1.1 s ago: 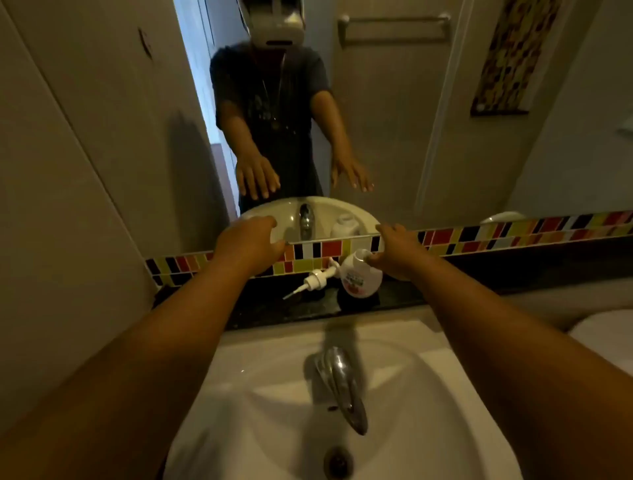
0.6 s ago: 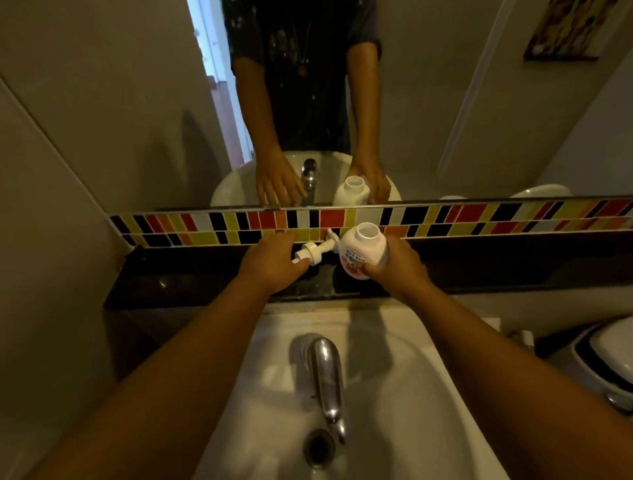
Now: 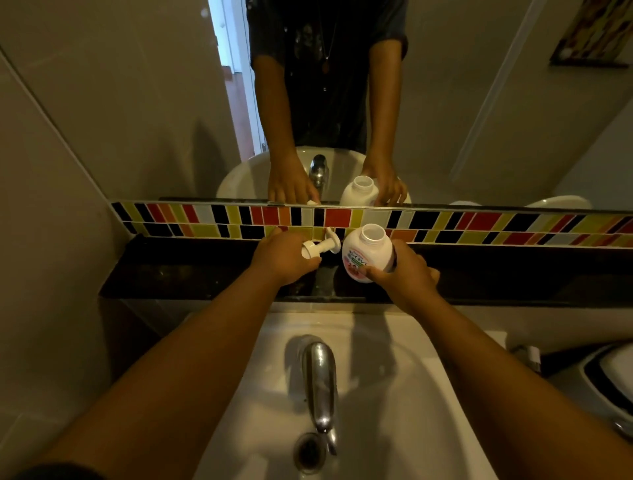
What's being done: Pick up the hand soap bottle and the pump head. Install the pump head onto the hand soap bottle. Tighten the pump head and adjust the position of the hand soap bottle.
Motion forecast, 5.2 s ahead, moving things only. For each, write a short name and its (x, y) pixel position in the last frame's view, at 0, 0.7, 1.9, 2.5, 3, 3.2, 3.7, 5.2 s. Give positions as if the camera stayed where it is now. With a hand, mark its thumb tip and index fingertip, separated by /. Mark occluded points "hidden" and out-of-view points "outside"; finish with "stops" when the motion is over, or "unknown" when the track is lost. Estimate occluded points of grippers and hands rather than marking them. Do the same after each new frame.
white pump head: (316, 248) (352, 152) (372, 220) (370, 224) stops
left hand: (321, 259)/(310, 246) (361, 178)/(344, 170) (371, 246)/(364, 210) (363, 265)/(357, 233) stops
right hand: (362, 266)/(382, 245) (359, 265)/(383, 246) (357, 266)/(379, 242) (365, 243)/(367, 218) (362, 246)/(382, 213) (362, 255)/(373, 226) (361, 247)/(371, 222) (365, 254)/(383, 227)

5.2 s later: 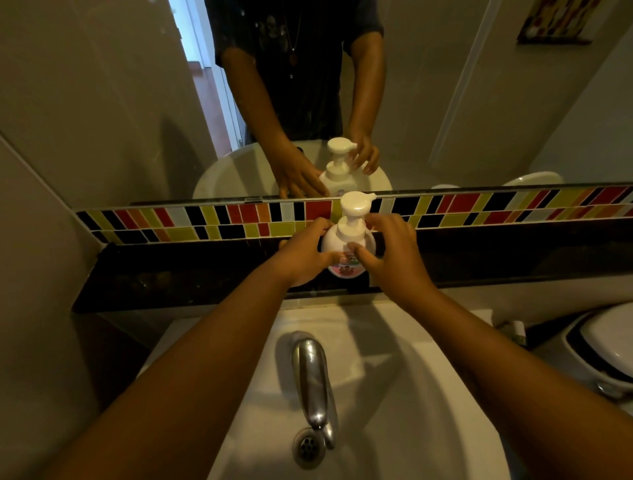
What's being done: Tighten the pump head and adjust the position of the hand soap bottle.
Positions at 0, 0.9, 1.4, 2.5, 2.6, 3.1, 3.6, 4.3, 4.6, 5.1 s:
white hand soap bottle with pink label: (348, 253) (347, 253) (344, 253) (344, 251) (341, 251) (323, 248) (325, 248) (324, 247) (324, 247) (337, 239)
white pump head: (353, 216) (353, 216) (354, 216) (352, 214) (346, 214) (323, 207) (324, 209) (326, 210) (328, 210) (340, 202)
left hand: (349, 256)/(339, 227) (347, 255)/(339, 229) (347, 255)/(338, 231) (343, 252)/(337, 227) (338, 252)/(331, 224) (316, 251)/(314, 216) (320, 250)/(314, 223) (323, 251)/(314, 224) (315, 257)/(304, 223) (324, 243)/(317, 220)
right hand: (348, 245)/(365, 216) (343, 238)/(349, 216) (339, 236)/(354, 216) (329, 246)/(352, 207) (336, 242)/(364, 186) (308, 208)/(324, 189) (321, 212)/(326, 183) (325, 220)/(339, 180) (334, 254)/(344, 222) (351, 243)/(356, 222)

